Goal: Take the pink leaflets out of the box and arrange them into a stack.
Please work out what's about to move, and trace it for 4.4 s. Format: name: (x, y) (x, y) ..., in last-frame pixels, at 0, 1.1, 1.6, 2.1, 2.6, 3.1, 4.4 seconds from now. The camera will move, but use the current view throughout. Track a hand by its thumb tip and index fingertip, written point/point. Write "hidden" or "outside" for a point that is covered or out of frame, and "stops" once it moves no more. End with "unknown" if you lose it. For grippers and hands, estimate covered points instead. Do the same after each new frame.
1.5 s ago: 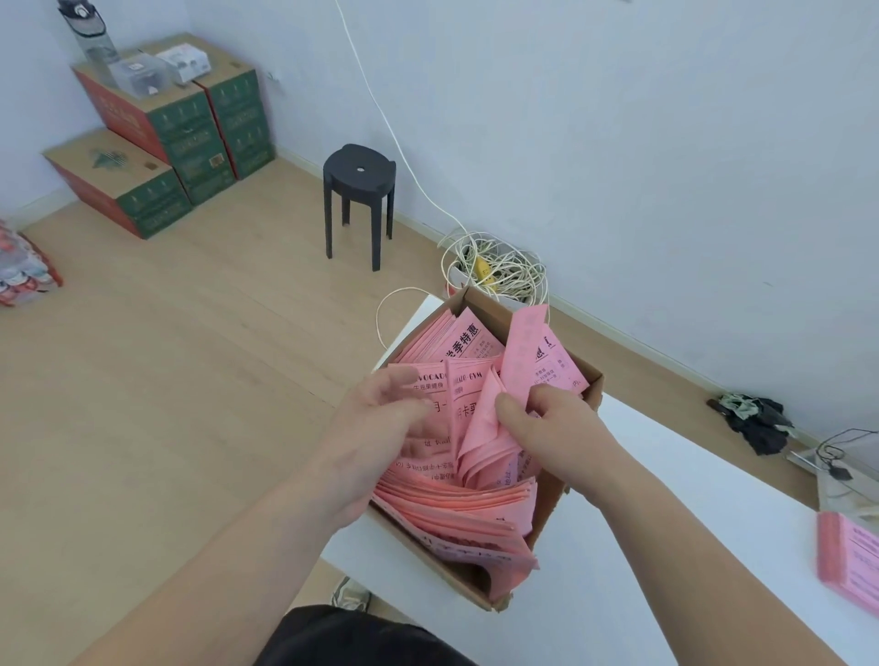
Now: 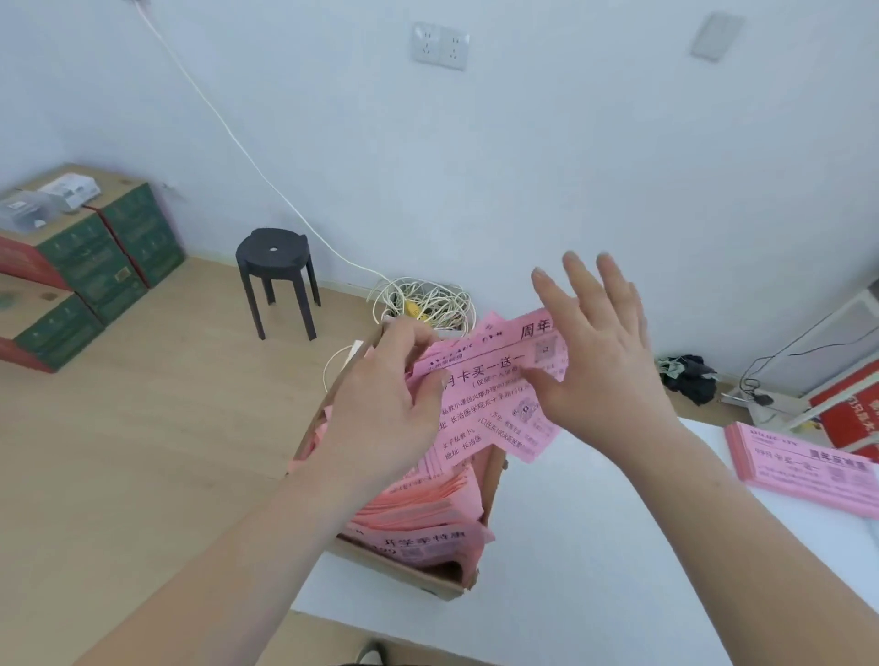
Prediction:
bunch of pink anniversary leaflets: (488, 391) (644, 558) (647, 547) (652, 559) (648, 547) (629, 578) (622, 564)
left hand: (440, 372)/(447, 350) (604, 551)/(612, 531) (624, 543)/(601, 498) (609, 499)/(621, 500) (594, 525)/(616, 507) (609, 598)/(590, 495) (606, 602)/(599, 510)
right hand: (530, 369)/(539, 274) (694, 556)/(671, 522) (663, 536)/(660, 522) (660, 562)/(665, 544) (665, 531)/(664, 523) (646, 654)/(628, 518) (647, 613)/(622, 509)

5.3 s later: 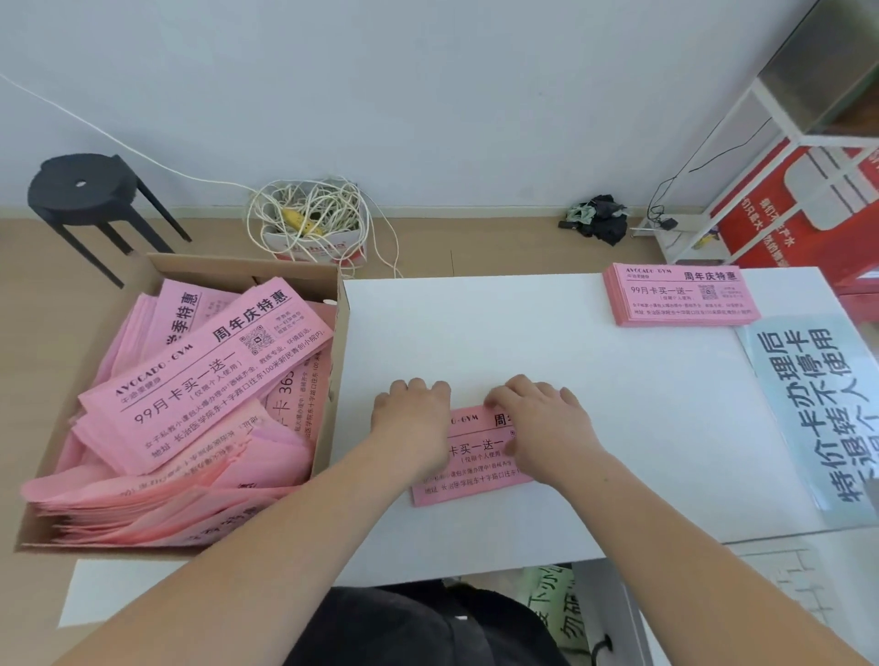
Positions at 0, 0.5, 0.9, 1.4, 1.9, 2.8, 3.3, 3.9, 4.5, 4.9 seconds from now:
bunch of pink anniversary leaflets: (475, 450) (484, 452) (488, 443) (517, 413) (514, 413) (512, 403) (547, 364) (657, 305) stops
left hand: (440, 447)/(435, 401) (439, 455)/(450, 437) (427, 443)/(458, 428) (443, 433)/(455, 423) (457, 439)/(469, 425) (432, 424)/(466, 393) (466, 327)/(496, 318) (607, 258)/(624, 245) (627, 263)/(621, 244) (643, 315)/(635, 266)
right hand: (508, 441)/(487, 399) (499, 445)/(499, 406) (549, 431)/(527, 413) (586, 415)/(581, 386) (586, 417)/(572, 385) (597, 415)/(572, 385) (646, 333)/(642, 296) (758, 270)/(750, 236) (735, 276)/(746, 247) (692, 328)/(717, 262)

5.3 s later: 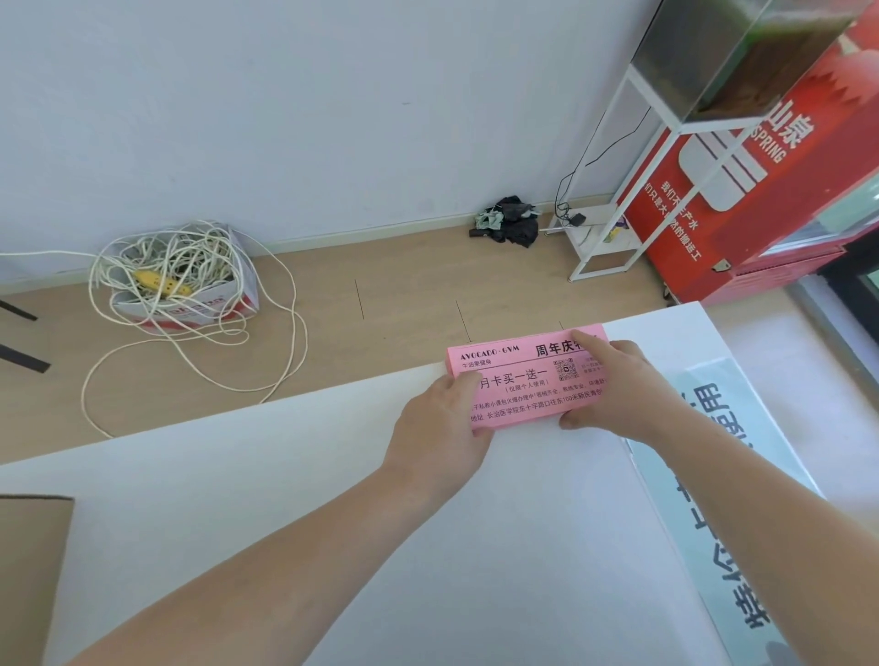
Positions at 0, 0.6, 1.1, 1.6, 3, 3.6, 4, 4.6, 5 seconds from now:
bunch of pink anniversary leaflets: (529, 378) (533, 378) (534, 375) (551, 335) stops
left hand: (486, 423)/(481, 385) (493, 441)/(499, 335) (493, 437)/(500, 339) (331, 551)/(335, 469) outside outside outside outside outside
right hand: (563, 421)/(573, 331) (554, 425)/(568, 321) (554, 422)/(570, 318) (344, 451)/(357, 413) outside outside outside outside outside

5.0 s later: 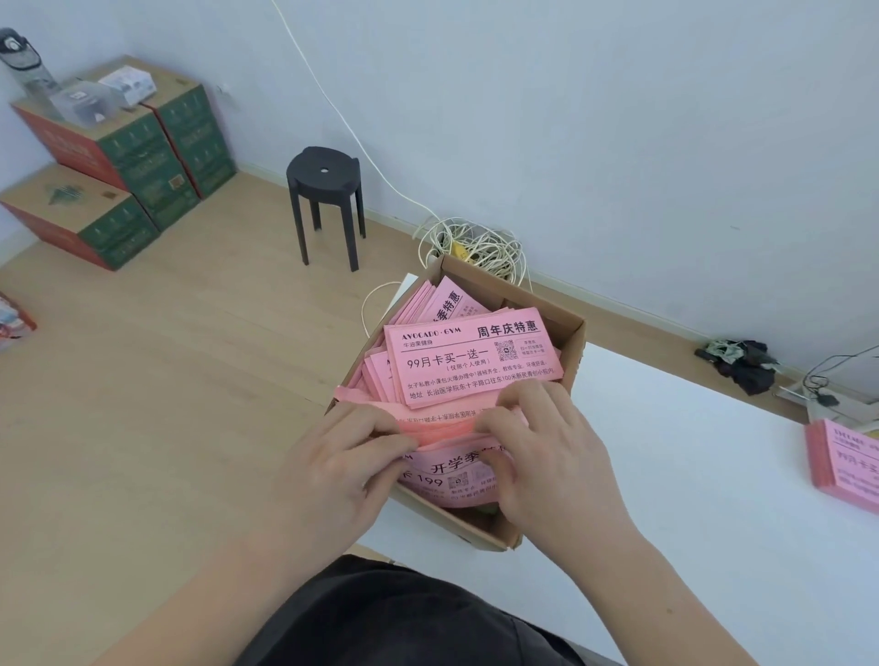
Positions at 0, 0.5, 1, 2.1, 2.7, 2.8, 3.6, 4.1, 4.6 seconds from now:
bunch of pink back-to-school leaflets: (448, 470) (534, 425) (712, 568) (717, 586) (712, 579) (717, 583) (709, 575) (734, 585) (706, 575)
left hand: (404, 459)/(414, 447) (507, 390)/(524, 382) (648, 519)/(673, 504) (662, 598)/(691, 580) (638, 598)/(644, 558) (642, 586)/(649, 547) (644, 592)/(634, 543) (690, 618)/(708, 578) (652, 551)/(631, 511)
right hand: (497, 455)/(486, 435) (611, 403)/(638, 349) (778, 566)/(805, 515) (738, 565)/(705, 566) (706, 554)/(683, 579) (705, 554)/(687, 586) (708, 554)/(726, 607) (730, 550)/(722, 613) (700, 582)/(674, 552)

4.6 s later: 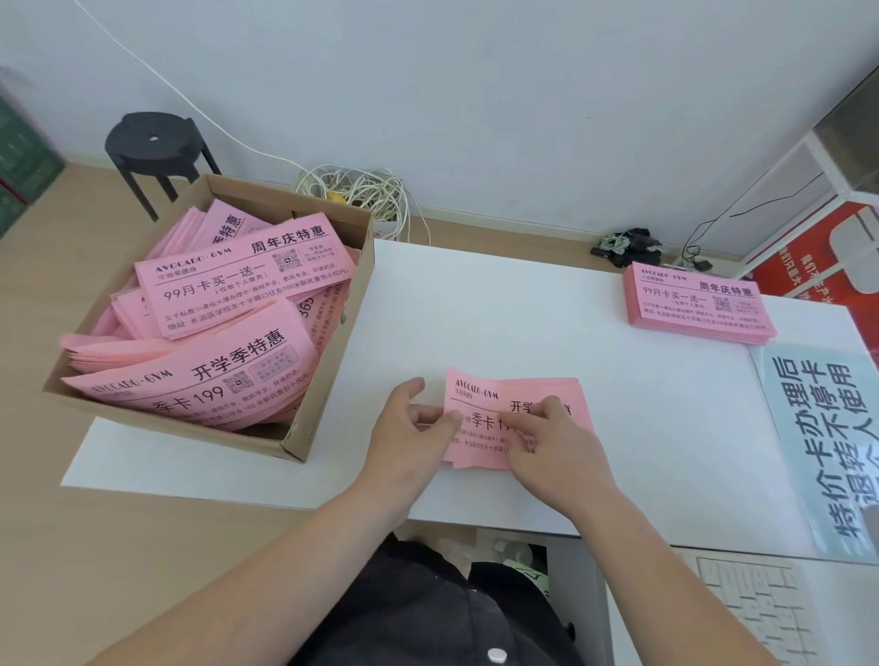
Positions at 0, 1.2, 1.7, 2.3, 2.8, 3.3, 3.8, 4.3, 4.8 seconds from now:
bunch of pink back-to-school leaflets: (512, 422) (514, 394) (510, 392) (522, 369) (603, 390) (668, 393) (669, 391) stops
left hand: (453, 413)/(434, 384) (450, 389)/(471, 364) (435, 379)/(471, 363) (457, 321)/(488, 308) (568, 325)/(576, 307) (650, 332)/(638, 314) (643, 357)/(653, 341) (646, 366)/(656, 341) (652, 369)/(656, 345)
right hand: (514, 431)/(497, 413) (593, 396)/(584, 369) (600, 391)/(585, 369) (610, 362)/(596, 334) (707, 346)/(709, 335) (777, 353)/(782, 348) (710, 393)/(764, 362) (714, 386)/(736, 361) (733, 374)/(756, 359)

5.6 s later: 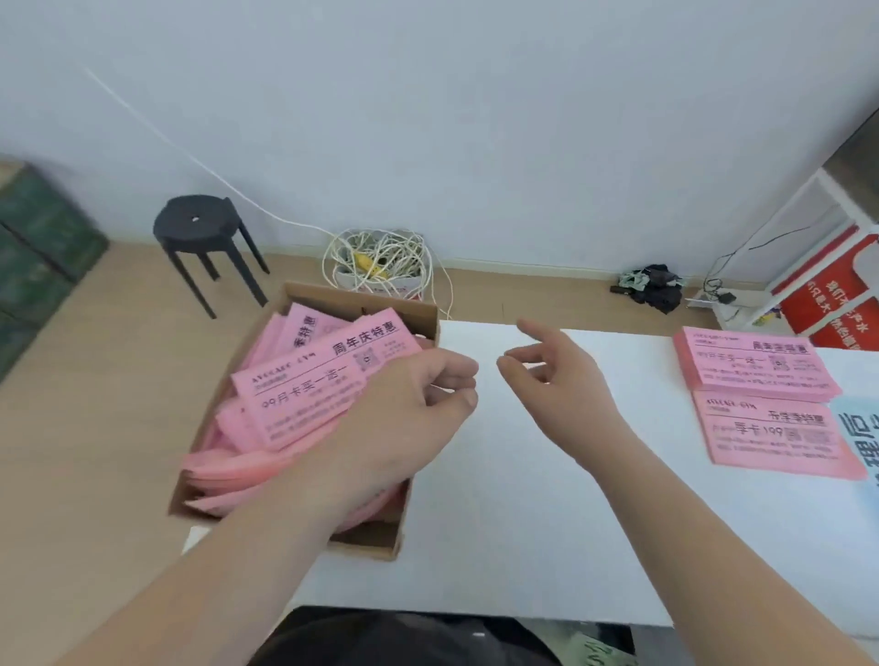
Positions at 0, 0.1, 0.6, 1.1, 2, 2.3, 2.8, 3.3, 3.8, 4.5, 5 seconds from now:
bunch of pink back-to-school leaflets: (247, 503) (247, 503) (369, 484) (387, 497) (470, 425) (553, 484) (563, 494) stops
left hand: (472, 391)/(483, 368) (382, 390)/(397, 373) (261, 518)/(268, 490) (265, 547)/(283, 531) (403, 401)/(438, 356) (541, 452)/(563, 415) (486, 508)/(501, 483) (562, 563)/(592, 522) (507, 554)/(508, 501) (517, 540)/(508, 499) (529, 561)/(538, 509)
right hand: (505, 356)/(513, 323) (444, 370)/(441, 344) (370, 457)/(346, 420) (384, 489)/(370, 461) (516, 408)/(509, 318) (623, 478)/(609, 429) (591, 507)/(578, 484) (574, 494)/(565, 520) (570, 493)/(581, 531) (571, 491)/(596, 539) (574, 494)/(590, 535)

